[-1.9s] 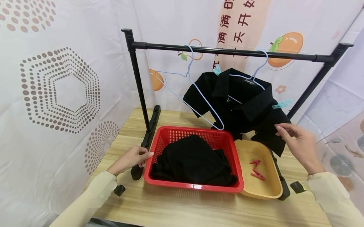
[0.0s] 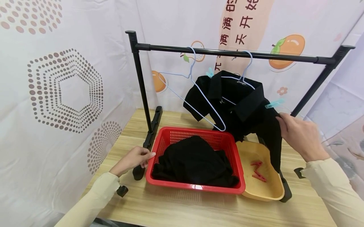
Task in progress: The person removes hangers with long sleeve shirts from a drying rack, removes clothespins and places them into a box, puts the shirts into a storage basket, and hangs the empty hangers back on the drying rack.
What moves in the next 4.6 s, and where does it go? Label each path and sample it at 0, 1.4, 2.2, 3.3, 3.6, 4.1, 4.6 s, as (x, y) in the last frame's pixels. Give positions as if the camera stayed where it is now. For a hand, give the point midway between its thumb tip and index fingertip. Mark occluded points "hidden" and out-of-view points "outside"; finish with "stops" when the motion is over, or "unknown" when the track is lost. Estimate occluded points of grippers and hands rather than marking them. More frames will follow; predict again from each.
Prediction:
black collared shirt: (234, 108) (234, 118) (217, 131) (206, 139) (200, 146) (196, 151) (195, 153)
light blue wire hanger: (241, 80) (244, 89) (218, 110) (204, 114) (198, 125) (196, 133) (196, 136)
teal clothespin: (275, 104) (282, 113) (255, 128) (245, 131) (239, 140) (232, 150) (230, 151)
teal clothespin: (210, 73) (205, 83) (185, 110) (164, 115) (160, 130) (161, 137) (162, 140)
right hand: (280, 117) (290, 127) (263, 143) (253, 148) (248, 154) (240, 163) (238, 165)

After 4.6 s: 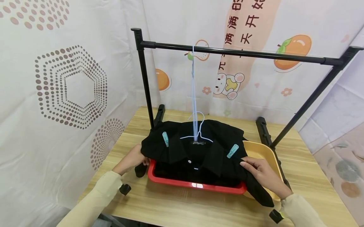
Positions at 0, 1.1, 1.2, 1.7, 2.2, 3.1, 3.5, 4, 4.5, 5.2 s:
teal clothespin: (233, 151) (230, 148) (230, 148) (230, 148) (230, 148) (229, 149) (230, 149) (233, 145) (238, 140) (250, 144)
right hand: (240, 165) (239, 162) (239, 161) (239, 159) (236, 152) (231, 145) (232, 144) (236, 140) (242, 137) (254, 142)

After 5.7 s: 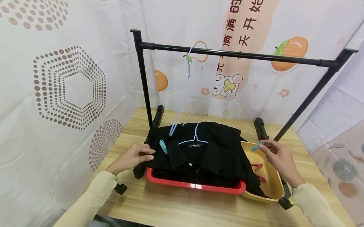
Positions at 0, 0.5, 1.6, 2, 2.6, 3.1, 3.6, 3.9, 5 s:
teal clothespin: (257, 147) (262, 150) (269, 159) (266, 160) (263, 167) (263, 170) stops
right hand: (260, 146) (267, 148) (270, 158) (266, 163) (264, 170) (264, 171) (260, 160) (260, 157) (253, 151)

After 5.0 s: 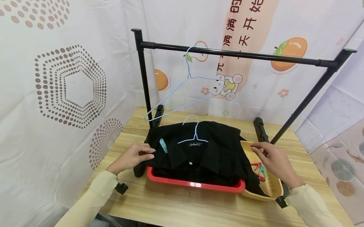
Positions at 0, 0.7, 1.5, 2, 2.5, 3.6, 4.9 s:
right hand: (253, 150) (243, 147) (227, 145) (212, 146) (201, 145) (178, 148) (155, 147)

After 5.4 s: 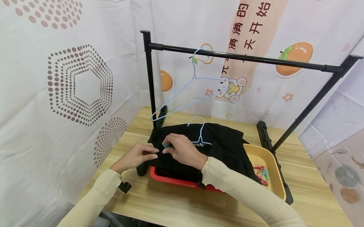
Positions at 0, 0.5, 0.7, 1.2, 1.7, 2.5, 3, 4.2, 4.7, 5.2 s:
teal clothespin: (166, 144) (167, 148) (168, 148) (170, 143) (173, 145) (182, 145) (188, 144) (205, 143) (213, 141) (219, 143)
right hand: (161, 150) (160, 149) (160, 146) (164, 143) (170, 145) (180, 144) (187, 144) (205, 142) (214, 140) (221, 140)

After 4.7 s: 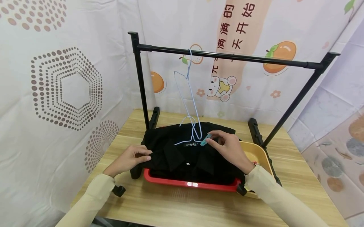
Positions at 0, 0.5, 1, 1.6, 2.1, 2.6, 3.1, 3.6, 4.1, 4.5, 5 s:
teal clothespin: (205, 140) (211, 141) (222, 138) (233, 141) (242, 146) (249, 153) (254, 160) (255, 172) (256, 175) (258, 183) (258, 183)
right hand: (206, 139) (213, 139) (224, 137) (236, 139) (246, 145) (252, 151) (255, 157) (254, 169) (253, 175) (249, 163) (238, 163)

